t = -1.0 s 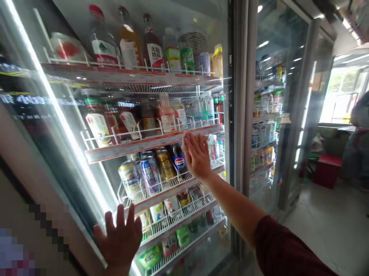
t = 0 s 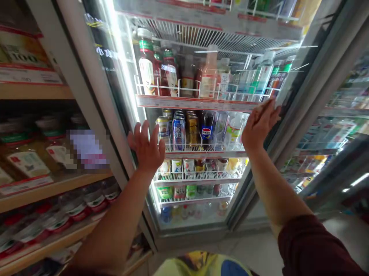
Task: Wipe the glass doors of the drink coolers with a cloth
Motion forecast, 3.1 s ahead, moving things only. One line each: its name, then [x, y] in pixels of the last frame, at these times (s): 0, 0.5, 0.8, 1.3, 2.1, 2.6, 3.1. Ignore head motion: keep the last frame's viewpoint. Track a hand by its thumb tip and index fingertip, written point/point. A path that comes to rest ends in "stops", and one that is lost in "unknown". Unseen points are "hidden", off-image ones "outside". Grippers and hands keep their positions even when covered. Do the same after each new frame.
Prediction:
beige patterned cloth: [264, 113] [240, 114] [239, 110] [236, 62] [152, 51] outside [246, 10]
left hand: [163, 142]/[158, 128] [166, 140]/[161, 124] [173, 136]/[176, 122] [184, 128]/[187, 111] [183, 131]/[187, 118] [184, 129]/[187, 111] [185, 129]/[188, 111]
right hand: [247, 118]/[266, 100] [223, 121]/[237, 103] [225, 114]/[230, 95] [219, 70]/[224, 49] [139, 65]/[125, 46] outside [230, 17]/outside

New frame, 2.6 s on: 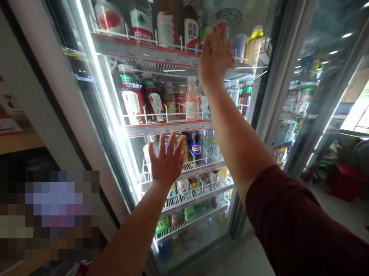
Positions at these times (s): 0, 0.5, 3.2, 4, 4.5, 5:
beige patterned cloth: [217, 42] [220, 59] [186, 96] [215, 103] [231, 107] [221, 145]
left hand: [181, 153]/[185, 137] [183, 153]/[184, 136] [185, 153]/[177, 135] [184, 152]/[179, 136] stops
right hand: [208, 42]/[217, 29] [210, 64]/[209, 45] [187, 102]/[177, 87] unknown

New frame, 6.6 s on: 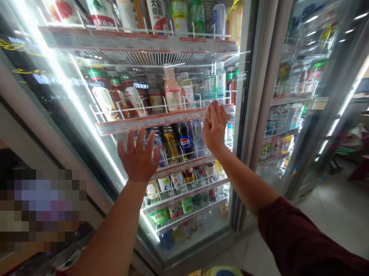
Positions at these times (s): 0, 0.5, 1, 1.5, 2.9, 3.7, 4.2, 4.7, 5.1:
beige patterned cloth: [216, 113] [206, 119] [206, 83] [177, 117] [139, 139] [170, 177] [169, 171] [161, 160] [146, 134]
left hand: [158, 148]/[155, 132] [158, 148]/[154, 131] [157, 149]/[154, 132] [157, 148]/[147, 132] [156, 144]/[141, 127] [170, 181]/[178, 169] [169, 175]/[174, 162] [169, 168]/[163, 153] [159, 145]/[148, 126]
right hand: [206, 119]/[208, 100] [197, 124]/[200, 105] [196, 91]/[194, 68] [177, 128]/[160, 116] [214, 136]/[216, 121] stops

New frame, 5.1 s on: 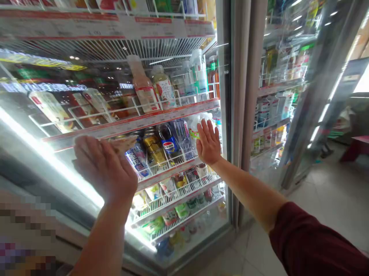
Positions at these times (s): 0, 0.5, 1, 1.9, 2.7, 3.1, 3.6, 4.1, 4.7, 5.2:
beige patterned cloth: [105, 149] [115, 145] [139, 162] [146, 175] [114, 191] [117, 205] [114, 184] [103, 157] [132, 158] [119, 160]
left hand: [128, 159]/[105, 138] [137, 153]/[118, 133] [153, 169]/[144, 153] [156, 181]/[148, 166] [129, 193]/[115, 182] [129, 205]/[112, 192] [128, 189]/[109, 175] [122, 164]/[103, 144] [140, 167]/[134, 148] [124, 170]/[120, 149]
right hand: [199, 140]/[197, 122] [199, 139]/[197, 122] [198, 140]/[196, 123] [200, 141]/[198, 123] [201, 142]/[199, 124] [201, 143]/[201, 125] [200, 143]/[202, 125] [201, 143]/[201, 126] [201, 143]/[201, 125] [197, 161]/[198, 144]

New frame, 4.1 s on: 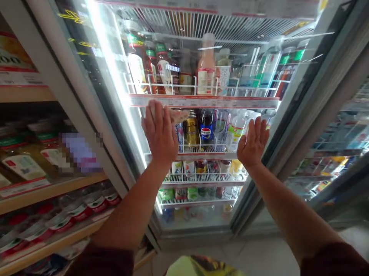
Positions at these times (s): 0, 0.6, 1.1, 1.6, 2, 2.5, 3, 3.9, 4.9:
beige patterned cloth: [165, 119] [184, 128] [175, 126] [167, 124] [177, 121] [219, 116] [225, 102] [198, 55] outside
left hand: [174, 130]/[168, 108] [186, 138]/[190, 120] [175, 135]/[181, 117] [177, 135]/[176, 114] [147, 126]/[139, 98] [166, 124]/[153, 98] [165, 124]/[153, 99] [165, 124]/[153, 99] [161, 66]/[141, 16]
right hand: [243, 138]/[252, 120] [243, 137]/[251, 120] [231, 153]/[240, 137] [180, 148]/[173, 127] [171, 144]/[163, 125] [203, 136]/[213, 116] [216, 117]/[221, 94] [200, 77]/[191, 60] [232, 29]/[221, 2]

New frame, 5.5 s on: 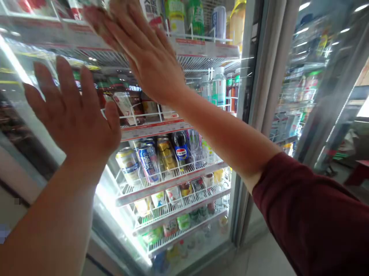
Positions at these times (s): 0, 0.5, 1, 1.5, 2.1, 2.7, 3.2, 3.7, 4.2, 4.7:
beige patterned cloth: [112, 17] [145, 18] [198, 8] [220, 47] [183, 83] [218, 80] [195, 96] [179, 122] [181, 121] [208, 127]
right hand: [147, 38]/[114, 4] [168, 36]/[148, 4] [192, 37]/[182, 9] [204, 68]/[202, 48] [188, 100]/[179, 82] [205, 101]/[201, 78] [193, 117]/[185, 97] [189, 132]/[179, 116] [191, 135]/[180, 119] [201, 144]/[198, 128]

